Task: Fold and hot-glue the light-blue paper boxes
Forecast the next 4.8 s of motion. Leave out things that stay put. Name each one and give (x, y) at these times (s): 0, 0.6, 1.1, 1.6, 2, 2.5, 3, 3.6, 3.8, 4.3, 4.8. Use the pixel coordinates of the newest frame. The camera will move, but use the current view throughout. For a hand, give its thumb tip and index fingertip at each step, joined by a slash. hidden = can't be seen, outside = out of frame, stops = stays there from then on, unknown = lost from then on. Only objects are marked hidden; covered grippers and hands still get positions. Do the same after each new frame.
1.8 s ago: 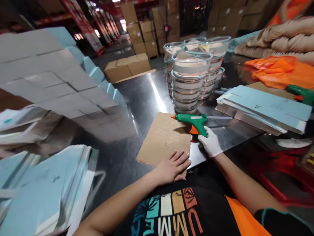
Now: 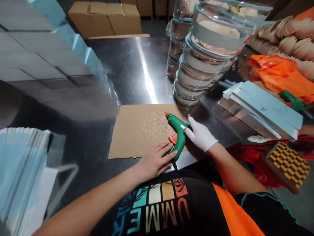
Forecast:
green hot glue gun: (180, 130) (178, 134) (175, 134) (177, 131) (174, 130) stops
right hand: (184, 127)/(185, 116) (189, 142)/(179, 129) (184, 138)/(173, 123) (189, 125)/(190, 124) (175, 133)/(175, 128) (171, 139)/(166, 127) (172, 136)/(166, 124) (174, 128)/(172, 118) (172, 125)/(171, 118) (172, 131)/(170, 122) (170, 132)/(170, 119)

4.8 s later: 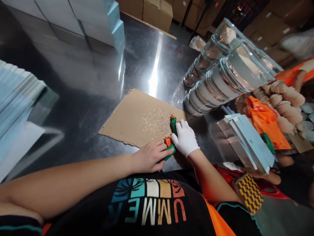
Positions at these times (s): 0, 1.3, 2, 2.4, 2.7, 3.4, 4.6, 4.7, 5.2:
green hot glue gun: (175, 132) (177, 133) (176, 134) (175, 132) (177, 133) (178, 136) (168, 129) (167, 129) (168, 126)
left hand: (164, 160)/(173, 152) (166, 160)/(173, 151) (164, 160)/(173, 151) (164, 160)/(172, 152) (164, 160)/(173, 152) (164, 159)/(172, 149) (163, 138)/(165, 131) (164, 142)/(166, 133) (171, 136)/(170, 122)
right hand: (172, 133)/(175, 122) (181, 121)/(182, 120) (182, 139)/(180, 133) (172, 135)/(173, 135) (183, 129)/(185, 125) (178, 153)/(175, 165) (168, 141)/(167, 135) (168, 141)/(167, 135) (167, 141)/(167, 138)

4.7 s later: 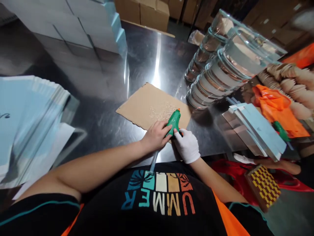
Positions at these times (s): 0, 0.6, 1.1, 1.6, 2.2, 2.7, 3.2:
green hot glue gun: (173, 123) (174, 121) (172, 124) (173, 124) (169, 125) (168, 129) (171, 129)
left hand: (171, 135)/(172, 127) (177, 130)/(175, 117) (165, 111)/(162, 116) (171, 131)/(171, 120) (170, 116)/(166, 110) (175, 120)/(164, 120) (179, 122)/(169, 120)
right hand: (175, 135)/(173, 129) (174, 134)/(173, 132) (174, 134)/(172, 132) (173, 135)/(172, 133) (175, 135)/(174, 132) (174, 139)/(173, 137) (174, 139)/(174, 135)

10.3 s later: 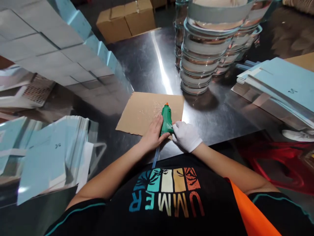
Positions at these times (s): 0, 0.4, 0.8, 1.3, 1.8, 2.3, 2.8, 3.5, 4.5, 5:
left hand: (168, 134)/(163, 118) (174, 131)/(168, 115) (174, 119)/(167, 105) (173, 139)/(162, 119) (169, 119)/(162, 108) (169, 122)/(164, 109) (169, 139)/(168, 122) (166, 123)/(166, 119) (162, 111)/(163, 111) (160, 109)/(160, 111)

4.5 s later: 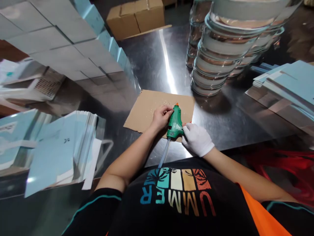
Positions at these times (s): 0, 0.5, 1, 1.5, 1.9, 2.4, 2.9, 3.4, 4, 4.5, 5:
green hot glue gun: (175, 123) (176, 123) (175, 123) (177, 124) (176, 123) (176, 123) (177, 123) (177, 122) (176, 123) (176, 129) (178, 124)
left hand: (172, 112)/(173, 112) (169, 110)/(169, 112) (171, 112)/(172, 113) (176, 110)/(173, 112) (166, 103)/(168, 111) (173, 109)/(171, 113) (170, 113)/(173, 114) (169, 115)/(173, 115) (168, 114)/(170, 113) (178, 116)/(175, 119) (164, 104)/(165, 115)

